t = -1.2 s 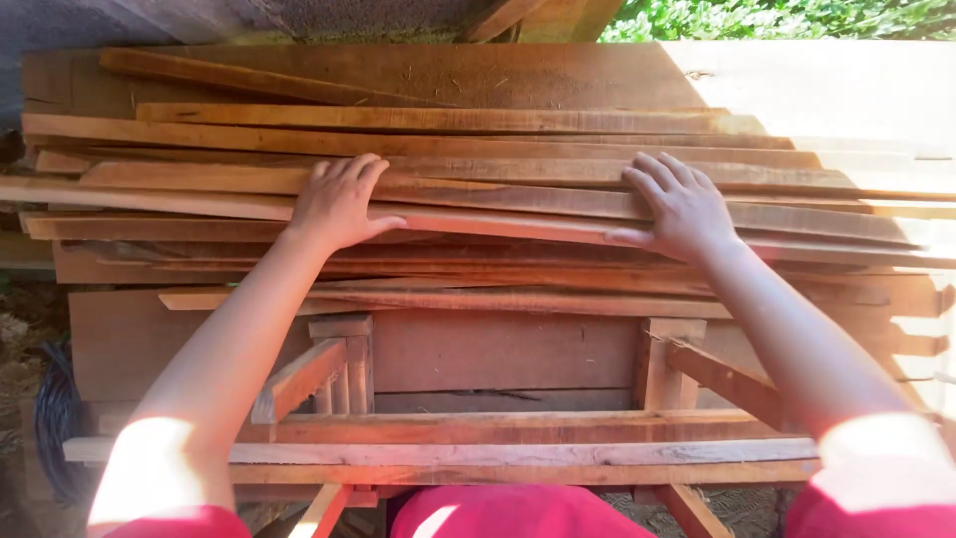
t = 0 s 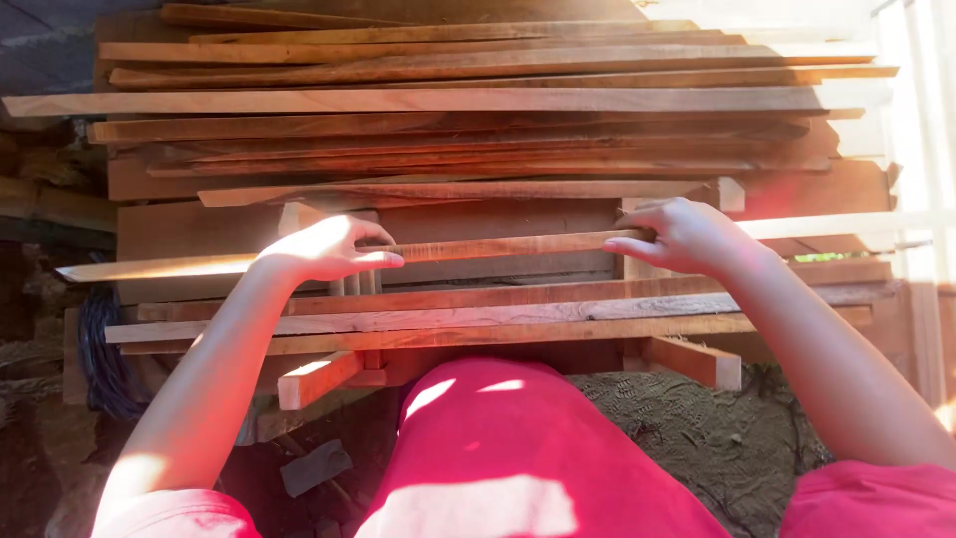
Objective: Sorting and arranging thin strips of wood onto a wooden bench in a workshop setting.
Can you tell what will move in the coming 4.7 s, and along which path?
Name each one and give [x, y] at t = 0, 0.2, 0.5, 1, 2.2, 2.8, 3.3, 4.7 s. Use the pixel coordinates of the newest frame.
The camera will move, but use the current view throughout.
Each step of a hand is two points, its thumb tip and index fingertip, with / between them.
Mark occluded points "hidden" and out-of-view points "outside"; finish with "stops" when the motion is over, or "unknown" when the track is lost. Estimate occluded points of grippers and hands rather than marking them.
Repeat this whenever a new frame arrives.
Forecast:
thin brown wooden strip: [508, 247] [514, 232] [512, 242] [498, 257] [504, 285] [501, 307] [499, 332] [499, 336]
left hand: [396, 263]/[392, 255] [403, 258]/[398, 234] [423, 262]/[428, 234] [444, 274]/[438, 249] [456, 299]/[449, 270] [444, 322]/[444, 299] [449, 347]/[443, 315] [449, 350]/[449, 323]
right hand: [612, 249]/[622, 239] [604, 237]/[612, 214] [590, 255]/[586, 230] [542, 270]/[554, 249] [509, 298]/[526, 276] [533, 320]/[533, 294] [533, 342]/[535, 322] [526, 346]/[528, 322]

